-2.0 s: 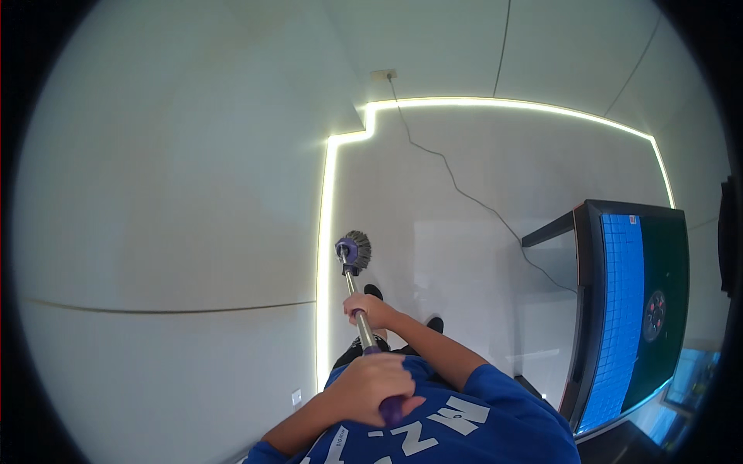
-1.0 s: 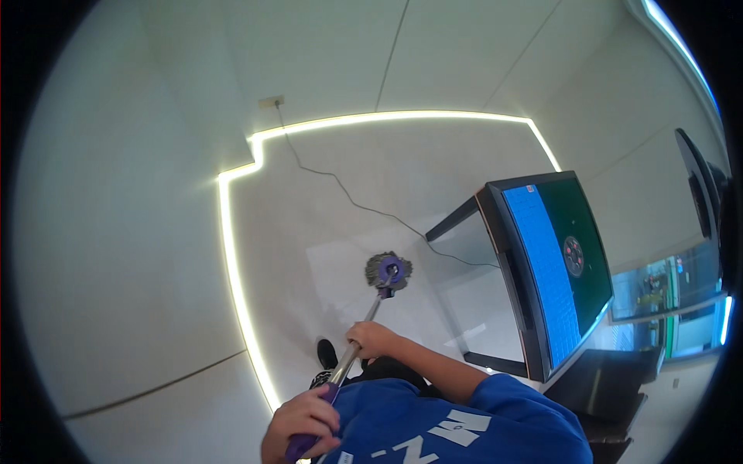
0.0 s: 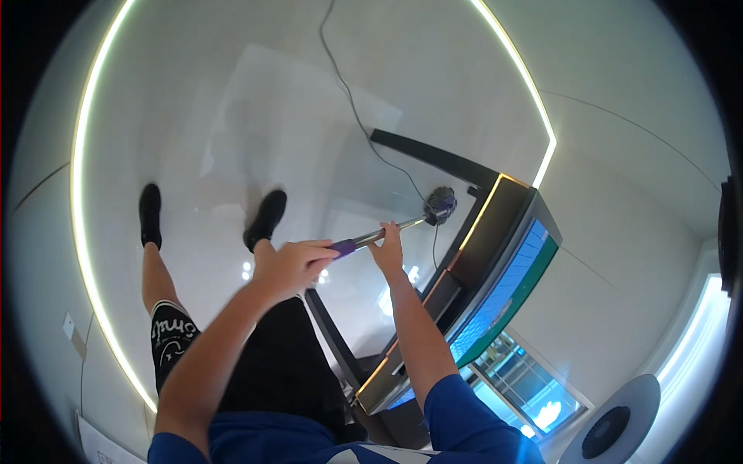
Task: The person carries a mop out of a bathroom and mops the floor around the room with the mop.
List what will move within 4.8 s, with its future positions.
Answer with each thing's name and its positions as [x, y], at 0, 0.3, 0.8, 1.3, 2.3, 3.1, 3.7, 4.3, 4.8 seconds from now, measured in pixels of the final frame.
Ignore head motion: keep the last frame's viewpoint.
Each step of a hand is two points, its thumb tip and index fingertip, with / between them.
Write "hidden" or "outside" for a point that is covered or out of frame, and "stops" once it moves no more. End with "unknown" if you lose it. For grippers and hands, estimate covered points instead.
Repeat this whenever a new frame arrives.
spin mop with purple and silver handle: [374, 237] [411, 247] [203, 277] [135, 290] [329, 321] [207, 367] [353, 333] [221, 442] outside
left hand: [325, 263]/[332, 254] [368, 280]/[372, 275] [72, 312]/[85, 318] unknown
right hand: [374, 240]/[383, 223] [386, 266]/[397, 249] [155, 301]/[153, 293] [63, 329]/[59, 325] [286, 340]/[281, 321] [171, 376]/[173, 374] [328, 341]/[333, 325] [181, 431]/[178, 418] outside

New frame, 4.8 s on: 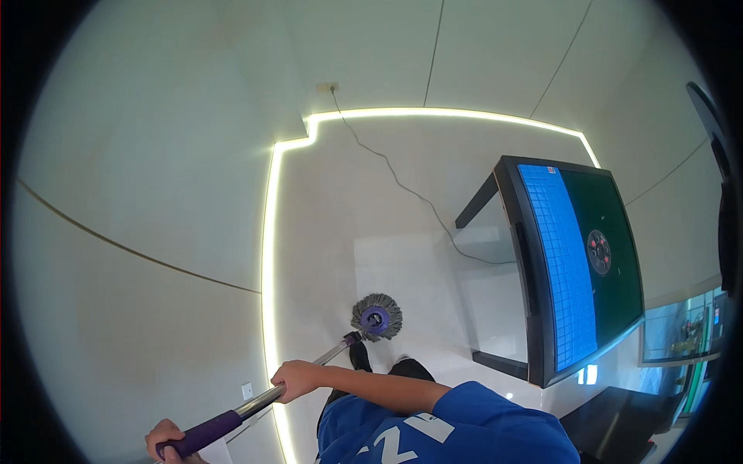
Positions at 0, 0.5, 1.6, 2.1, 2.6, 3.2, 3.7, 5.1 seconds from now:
spin mop with purple and silver handle: [309, 368] [383, 370] [222, 287] [264, 284] [343, 300] [245, 330] [238, 354] [419, 417]
left hand: [168, 451]/[173, 436] [312, 442]/[306, 425] [177, 357]/[178, 365] [183, 337]/[183, 345] [272, 344]/[269, 348] [194, 433]/[187, 416] [237, 452]/[217, 445] outside
right hand: [282, 397]/[291, 389] [376, 375]/[382, 361] [234, 308]/[236, 303] [270, 299]/[273, 294] [348, 304]/[353, 303] [263, 335]/[272, 333] [252, 360]/[261, 356] [422, 398]/[427, 394]

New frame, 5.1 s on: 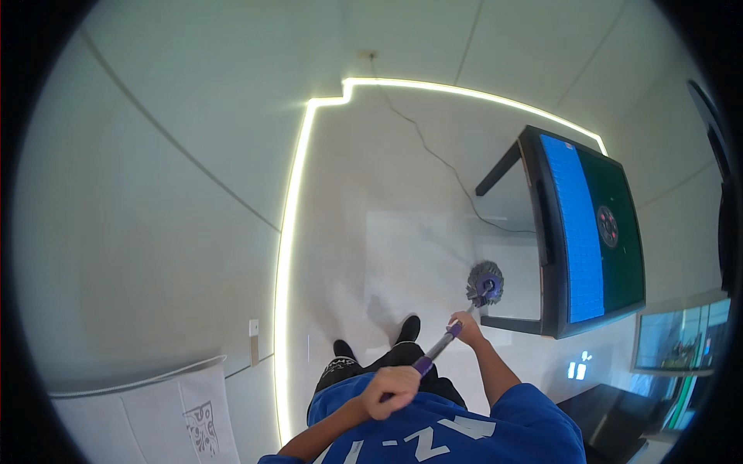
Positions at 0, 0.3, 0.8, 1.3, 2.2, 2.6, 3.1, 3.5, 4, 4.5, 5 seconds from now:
spin mop with purple and silver handle: [452, 332] [363, 360] [284, 378] [366, 401] [472, 394] [409, 406] [288, 423] [300, 422] [387, 429] [487, 411] [503, 397]
left hand: [406, 394]/[398, 397] [299, 459]/[293, 452] outside outside outside outside outside outside outside outside outside
right hand: [443, 330]/[449, 326] [378, 344]/[384, 344] [295, 359]/[305, 358] [337, 374]/[346, 372] [454, 363]/[459, 367] [414, 373]/[420, 376] [304, 389]/[311, 391] [294, 388]/[303, 389] [353, 403]/[357, 398] [447, 389]/[450, 389] [463, 370]/[466, 373]

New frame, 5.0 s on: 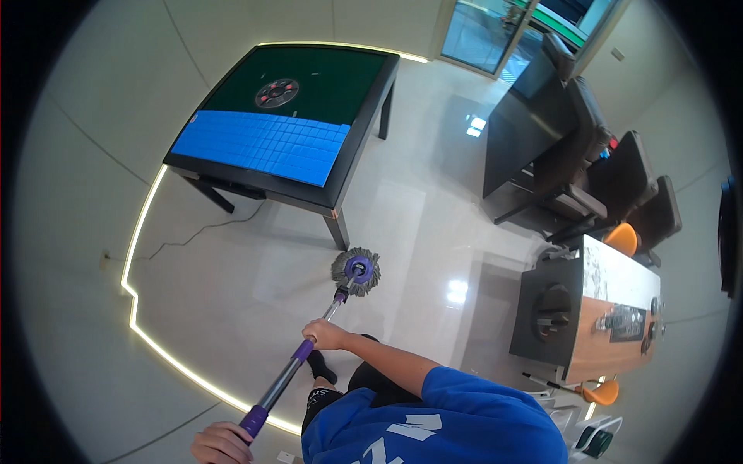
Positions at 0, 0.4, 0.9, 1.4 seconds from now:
spin mop with purple and silver handle: [304, 350] [269, 366] [253, 371] [346, 266]
left hand: outside outside/[198, 461] [155, 448]/[181, 444] [302, 357]/[302, 351]
right hand: [310, 343]/[314, 340] [290, 351]/[294, 349] [278, 356]/[286, 353] [352, 262]/[366, 254]

